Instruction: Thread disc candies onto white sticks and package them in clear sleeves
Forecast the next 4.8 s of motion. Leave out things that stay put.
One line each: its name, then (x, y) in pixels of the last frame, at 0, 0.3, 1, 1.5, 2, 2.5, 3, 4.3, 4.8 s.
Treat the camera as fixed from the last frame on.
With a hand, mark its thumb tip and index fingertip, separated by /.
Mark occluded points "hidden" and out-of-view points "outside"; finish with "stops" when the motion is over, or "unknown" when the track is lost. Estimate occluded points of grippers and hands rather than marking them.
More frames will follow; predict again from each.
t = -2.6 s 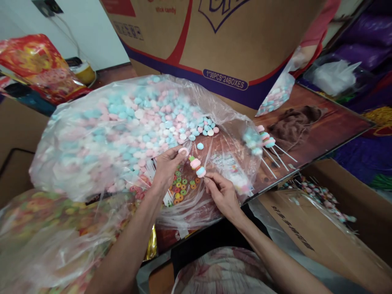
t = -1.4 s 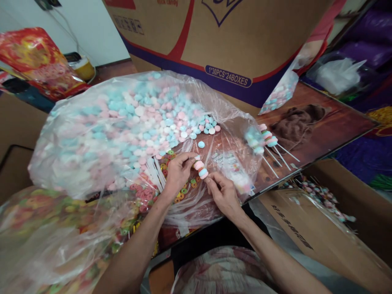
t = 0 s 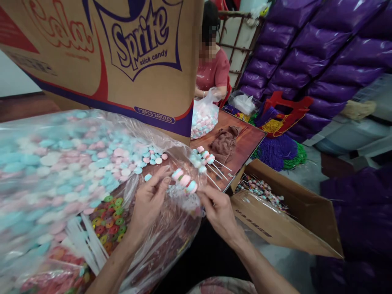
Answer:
white stick with candies: (186, 181) (209, 159) (209, 160) (209, 160) (209, 160) (209, 160) (209, 160) hidden hidden
white stick with candies: hidden hidden hidden hidden (130, 224) (172, 195) (178, 191) (163, 207) (165, 208)
pale disc candy: (178, 175) (202, 151) hidden hidden hidden hidden hidden hidden hidden
blue disc candy: hidden hidden hidden hidden hidden hidden hidden (157, 195) (163, 206)
left hand: (169, 178)/(170, 170) (151, 189)/(151, 182) (86, 226)/(90, 218) (86, 225)/(87, 216) (114, 204)/(120, 196) (147, 182)/(153, 178) (160, 163)/(165, 162) (155, 200)/(160, 190) (151, 211)/(159, 197)
right hand: (201, 192)/(194, 194) (213, 168)/(209, 171) (109, 256)/(107, 259) (105, 260)/(96, 252) (147, 233)/(139, 239) (184, 206)/(186, 213) (185, 202)/(186, 211) (166, 213)/(158, 211) (167, 212)/(172, 222)

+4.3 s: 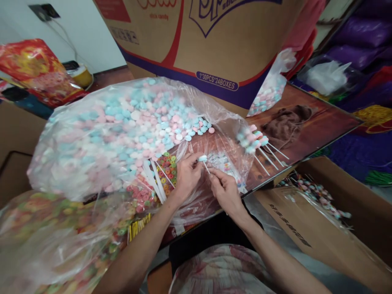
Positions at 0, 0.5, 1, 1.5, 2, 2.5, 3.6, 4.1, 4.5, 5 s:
white stick with candies: (208, 169) (209, 170) (206, 174) (198, 175) (200, 174) (195, 177) (202, 173) stops
blue disc candy: (203, 158) (208, 168) (205, 172) (198, 174) (198, 173) (194, 176) (203, 174) stops
left hand: (200, 161)/(205, 155) (197, 169)/(205, 160) (178, 169)/(182, 169) (192, 164)/(188, 160) (192, 164)/(191, 160) (185, 160)/(188, 159) (171, 147)/(176, 144) (178, 141)/(183, 138) (182, 150)/(186, 146) (186, 149)/(190, 147)
right hand: (211, 174)/(202, 171) (211, 173)/(213, 183) (209, 179)/(207, 185) (202, 182)/(199, 185) (203, 179)/(202, 185) (199, 182)/(198, 188) (205, 177)/(207, 188) stops

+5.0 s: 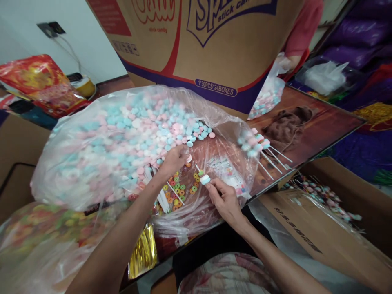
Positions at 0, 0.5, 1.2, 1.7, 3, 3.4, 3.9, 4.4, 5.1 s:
pink disc candy: (189, 158) (189, 160) (189, 163) (191, 162) (203, 170) (201, 171) (200, 171) (200, 171) (196, 173)
left hand: (188, 155)/(192, 152) (188, 160)/(191, 159) (195, 163)/(191, 161) (193, 162)/(192, 160) (177, 165)/(183, 162) (174, 166)/(178, 163) (176, 174)/(179, 174) (185, 176)/(189, 169) (193, 167)/(192, 160)

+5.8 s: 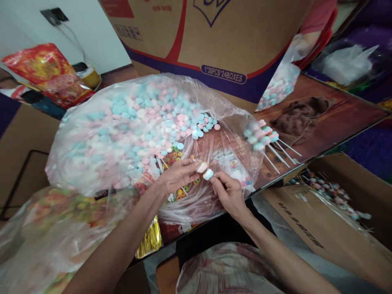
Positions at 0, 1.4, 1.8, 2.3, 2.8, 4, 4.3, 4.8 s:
white stick with candies: (205, 171) (210, 164) (209, 163) (206, 162) (208, 164) (209, 162) (206, 162) (275, 131)
blue disc candy: (208, 174) (212, 168) (211, 167) (209, 167) (211, 169) (212, 168) (210, 168) (278, 135)
pink disc candy: (202, 167) (207, 159) (207, 158) (204, 159) (206, 161) (208, 160) (206, 160) (275, 126)
blue disc candy: hidden (195, 137) (194, 140) (197, 147) (203, 153) (204, 153) (202, 152) (271, 117)
left hand: (202, 165)/(201, 161) (191, 138)/(197, 136) (195, 144)/(196, 135) (201, 149)/(203, 147) (200, 154)/(207, 151) unknown
right hand: (212, 178)/(213, 187) (214, 173)/(215, 183) (215, 172)/(212, 179) (213, 174)/(210, 179) (214, 174)/(215, 184) (214, 173)/(212, 180) (214, 173)/(210, 181) (279, 143)/(269, 144)

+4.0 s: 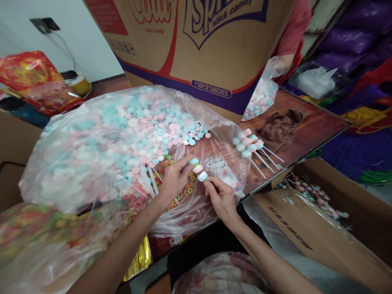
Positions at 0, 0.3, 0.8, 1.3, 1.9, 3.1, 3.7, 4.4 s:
white stick with candies: (199, 171) (196, 171) (257, 140) (253, 140) stops
white stick with candies: (171, 195) (171, 195) (171, 195) (171, 195) (162, 177) (206, 160) (218, 161) (223, 162)
blue disc candy: (203, 176) (200, 176) (260, 144) stops
pink disc candy: (198, 169) (196, 169) (257, 136) (251, 137) stops
blue disc candy: (194, 162) (192, 161) (252, 128) (246, 131) stops
right hand: (205, 181)/(203, 188) (204, 181)/(201, 190) (262, 151)/(254, 152) (239, 160)/(235, 157) (177, 190)/(170, 187) (205, 168)/(206, 175) (214, 162)/(213, 169) (219, 159)/(213, 160)

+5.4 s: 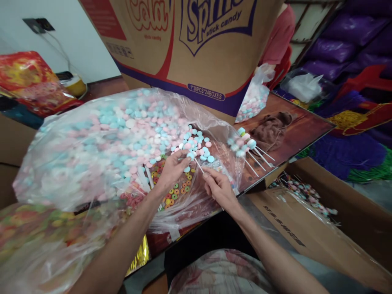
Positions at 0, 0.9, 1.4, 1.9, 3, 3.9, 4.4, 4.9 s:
white stick with candies: (202, 170) (201, 193) (203, 188) (202, 186) (196, 187) (201, 184) (207, 181) (207, 180)
blue disc candy: (191, 155) (194, 181) (201, 184) (202, 183) (194, 185) (200, 182) (207, 179) (207, 178)
left hand: (194, 156)/(191, 152) (191, 185)/(198, 176) (187, 176)/(193, 175) (187, 177)/(191, 171) (189, 177)/(188, 171) (193, 173)/(190, 170) (185, 162)/(189, 157) (192, 163)/(196, 163)
right hand: (203, 173)/(197, 168) (197, 187)/(200, 199) (203, 190)/(204, 201) (203, 190)/(204, 201) (200, 194)/(198, 203) (202, 187)/(207, 201) (208, 184)/(208, 197) (208, 184)/(210, 198)

